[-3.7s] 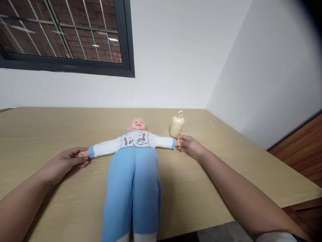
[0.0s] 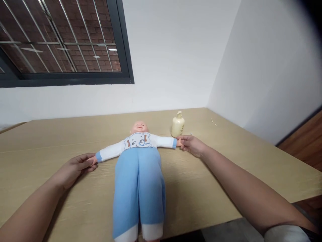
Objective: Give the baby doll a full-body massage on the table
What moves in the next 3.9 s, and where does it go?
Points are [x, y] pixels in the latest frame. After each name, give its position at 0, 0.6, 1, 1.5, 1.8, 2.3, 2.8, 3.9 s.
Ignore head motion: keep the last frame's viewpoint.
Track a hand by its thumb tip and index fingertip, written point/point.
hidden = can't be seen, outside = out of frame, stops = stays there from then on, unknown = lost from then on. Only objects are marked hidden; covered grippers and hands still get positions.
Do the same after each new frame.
right hand: [179, 141]/[177, 140] [177, 144]/[179, 142] [177, 138]/[178, 142] [179, 142]/[177, 139] [178, 145]/[177, 140] [180, 134]/[177, 134] [179, 142]/[176, 137] [179, 141]/[176, 137]

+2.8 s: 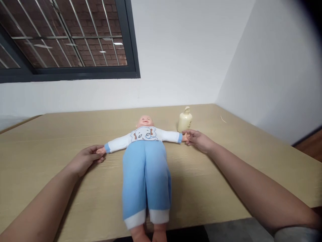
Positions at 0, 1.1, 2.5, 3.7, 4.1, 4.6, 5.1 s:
left hand: [107, 154]/[109, 150] [108, 151]/[108, 150] [117, 135]/[117, 133] unknown
right hand: [185, 139]/[183, 134] [186, 137]/[183, 133] [175, 129]/[175, 128] [172, 128]/[173, 126] [168, 130]/[169, 127] [157, 143]/[152, 138] [158, 140]/[160, 128]

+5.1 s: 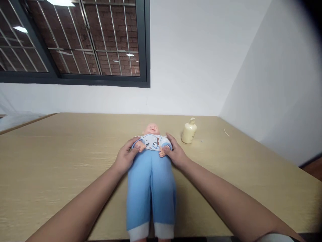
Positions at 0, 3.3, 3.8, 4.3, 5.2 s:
left hand: [139, 144]/[141, 139] [131, 139]/[136, 139] unknown
right hand: [164, 146]/[166, 136] [168, 143]/[167, 137] [181, 135]/[177, 135] [164, 146]/[164, 138] [182, 134]/[176, 134]

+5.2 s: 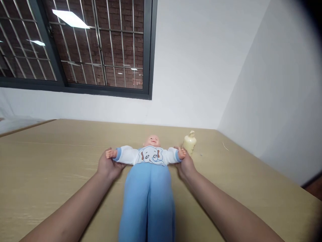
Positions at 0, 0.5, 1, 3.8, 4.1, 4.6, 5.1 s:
left hand: [113, 150]/[114, 151] [116, 152]/[116, 154] [141, 158]/[143, 153] unknown
right hand: [181, 147]/[175, 146] [182, 147]/[174, 149] [161, 161]/[160, 153] [172, 156]/[171, 148] [171, 157]/[172, 152] [173, 154]/[173, 156] [183, 147]/[183, 150]

